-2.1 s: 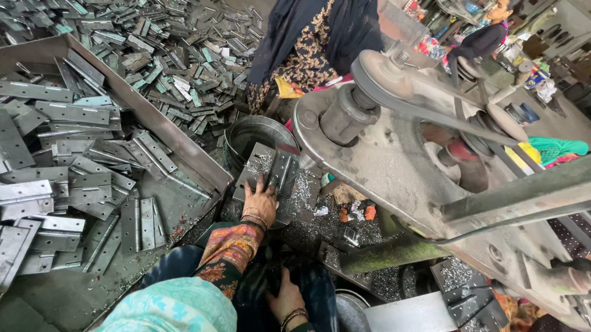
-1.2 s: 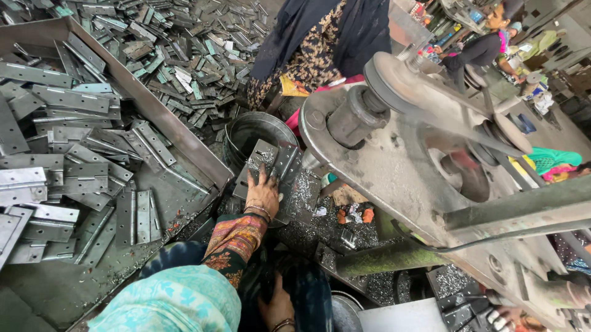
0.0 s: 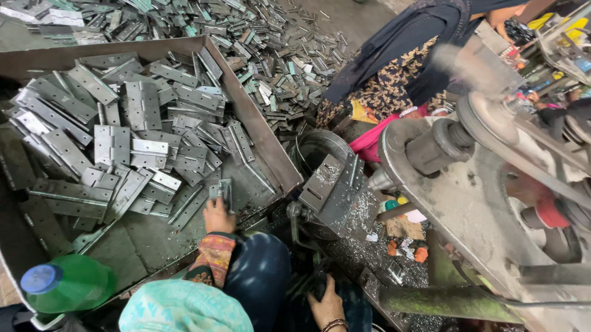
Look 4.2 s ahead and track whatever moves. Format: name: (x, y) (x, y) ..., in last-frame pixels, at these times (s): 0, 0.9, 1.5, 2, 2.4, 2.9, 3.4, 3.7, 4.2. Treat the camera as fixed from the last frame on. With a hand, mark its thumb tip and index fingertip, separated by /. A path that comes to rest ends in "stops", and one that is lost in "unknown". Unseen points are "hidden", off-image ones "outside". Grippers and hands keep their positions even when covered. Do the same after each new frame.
steel hinge: (223, 195) (340, 204) (343, 198) (342, 194) (346, 194) (350, 190) (348, 188) (354, 183) (343, 189)
black drill press lever handle: (318, 284) (315, 287) (304, 292) (304, 298) (307, 297) (302, 299) (313, 287) (303, 297) (310, 287)
left hand: (231, 213)/(219, 196) (319, 233)/(330, 220) (328, 220)/(332, 211) (329, 216)/(327, 211) (328, 216)/(327, 209) (335, 208)/(333, 201) (332, 213)/(331, 200) (339, 204)/(337, 191) (325, 216)/(323, 207)
right hand: (309, 293)/(331, 273) (306, 299)/(326, 276) (295, 302)/(316, 282) (297, 304)/(319, 283) (297, 305)/(320, 281) (290, 304)/(313, 284) (306, 303)/(326, 279) (293, 302)/(316, 281) (304, 303)/(325, 277)

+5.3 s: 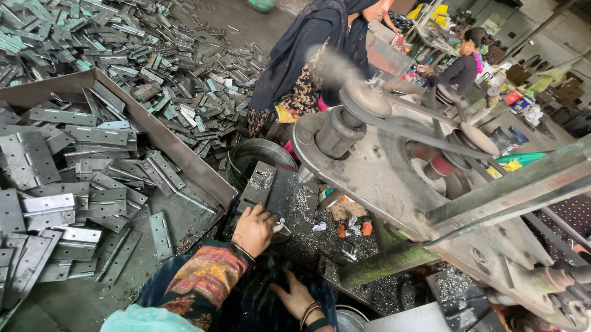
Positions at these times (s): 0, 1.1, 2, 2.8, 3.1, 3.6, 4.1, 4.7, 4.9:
steel hinge: (275, 224) (277, 210) (278, 196) (279, 191) (282, 184) (281, 183) (282, 177) stops
black drill press lever handle: (280, 279) (275, 278) (274, 289) (271, 293) (269, 296) (272, 296) (265, 300) (278, 283) (277, 284)
left hand: (272, 230)/(271, 222) (265, 231)/(269, 218) (273, 220)/(268, 216) (273, 212)/(270, 210) (275, 214)/(275, 206) (272, 212)/(271, 202) (243, 202)/(238, 188) (175, 240)/(165, 224) (171, 241)/(165, 224)
right hand: (273, 285)/(287, 265) (269, 289)/(285, 261) (269, 305)/(284, 276) (267, 309)/(281, 280) (261, 309)/(277, 282) (266, 309)/(282, 279) (260, 314)/(277, 282) (270, 297)/(286, 270) (270, 298)/(286, 271)

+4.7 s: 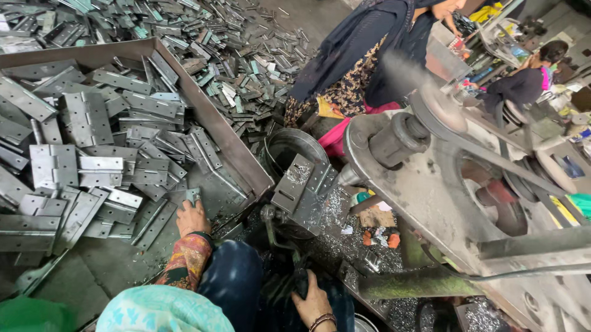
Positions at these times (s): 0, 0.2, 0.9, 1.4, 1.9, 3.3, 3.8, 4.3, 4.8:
steel hinge: (194, 205) (192, 205) (266, 178) (307, 205) (308, 198) (310, 192) (314, 192) (314, 187) (317, 186)
black drill press lever handle: (300, 281) (299, 282) (297, 280) (297, 280) (276, 297) (292, 282) (281, 298) (292, 285) (282, 295)
left hand: (203, 219)/(196, 202) (200, 219)/(197, 202) (264, 193)/(257, 172) (291, 235)/(300, 224) (297, 227)/(306, 217) (302, 225)/(298, 220) (301, 217)/(298, 214) (303, 210)/(299, 209) (302, 216)/(301, 208)
right hand: (292, 294)/(310, 269) (291, 295)/(309, 270) (291, 296)/(308, 270) (290, 293)/(307, 267) (272, 304)/(293, 279) (286, 299)/(305, 269) (271, 307)/(293, 279) (287, 302)/(305, 272) (274, 305)/(295, 279)

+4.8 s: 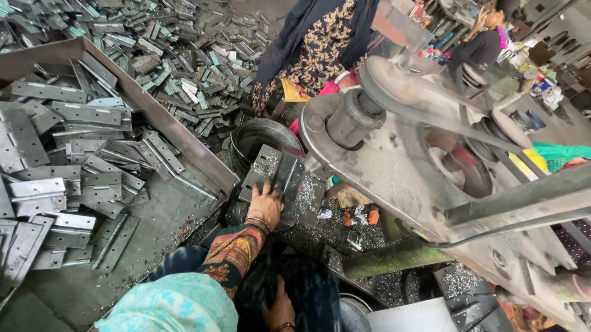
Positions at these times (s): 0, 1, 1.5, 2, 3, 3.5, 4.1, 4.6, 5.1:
steel hinge: (289, 176) (290, 168) (292, 167) (286, 182) (301, 217) (283, 203) (285, 193) (285, 189) (285, 185)
black drill press lever handle: (270, 290) (278, 280) (270, 291) (280, 275) hidden hidden (281, 276) (269, 289) (277, 282)
left hand: (279, 209)/(277, 201) (283, 195)/(278, 185) (282, 193)/(281, 183) (276, 215)/(273, 210) (284, 208)/(288, 201) (269, 221)/(271, 206) (275, 224)/(274, 209) (271, 222)/(272, 210) (277, 209)/(275, 204)
right hand: (263, 302)/(281, 272) (275, 300)/(290, 265) (264, 305)/(282, 276) (277, 291)/(290, 262) (308, 235)/(314, 229) (285, 239)/(290, 219) (275, 293)/(293, 263) (261, 301)/(280, 273) (273, 297)/(289, 267)

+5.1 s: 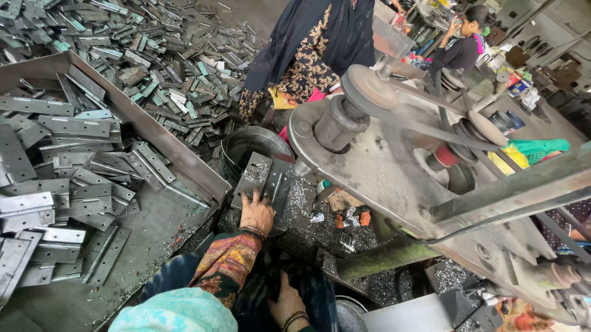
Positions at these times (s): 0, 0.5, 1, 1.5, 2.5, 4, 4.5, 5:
steel hinge: (278, 188) (278, 186) (282, 180) (276, 175) (284, 163) stops
steel hinge: (105, 255) (105, 255) (105, 255) (105, 255) (96, 256) (274, 208) (279, 198) (278, 192)
black drill press lever handle: (273, 285) (269, 293) (265, 297) (272, 282) (285, 276) (272, 277) (275, 277) (268, 289)
left hand: (271, 212)/(269, 207) (268, 213)/(266, 206) (274, 200)/(273, 196) (269, 206)/(266, 197) (139, 245)/(130, 228) (260, 201)/(258, 181) (264, 223)/(267, 209) (268, 213)/(269, 204)
right hand: (270, 300)/(285, 270) (262, 308)/(279, 275) (260, 307)/(279, 277) (267, 298)/(282, 265) (279, 288)/(293, 259) (269, 296)/(283, 265) (272, 293)/(287, 262) (262, 304)/(279, 275)

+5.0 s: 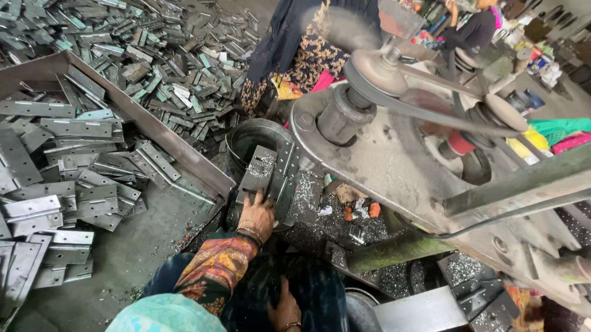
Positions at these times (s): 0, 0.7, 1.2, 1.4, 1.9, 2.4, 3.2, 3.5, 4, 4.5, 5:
steel hinge: (281, 196) (280, 191) (280, 185) (282, 184) (281, 181) (281, 181) (287, 169) (283, 177) (279, 205) (291, 218) (274, 212)
black drill press lever handle: (274, 291) (275, 289) (274, 293) (273, 294) (277, 287) (273, 294) (274, 295) (276, 282) (279, 280) hidden hidden
left hand: (272, 215)/(273, 207) (274, 211)/(270, 208) (273, 212)/(269, 208) (271, 213)/(271, 204) (274, 202)/(273, 200) (275, 208)/(273, 197) (277, 197)/(278, 186) (272, 206)/(270, 200) (262, 231)/(265, 218) (265, 210)/(267, 201) (255, 200)/(257, 188)
right hand: (269, 307)/(285, 277) (269, 304)/(285, 275) (268, 306)/(284, 274) (265, 305)/(282, 278) (275, 306)/(288, 272) (267, 309)/(284, 277) (266, 307)/(286, 277) (274, 301)/(288, 269) (275, 298)/(291, 268) (297, 243)/(310, 227) (283, 241)/(288, 228)

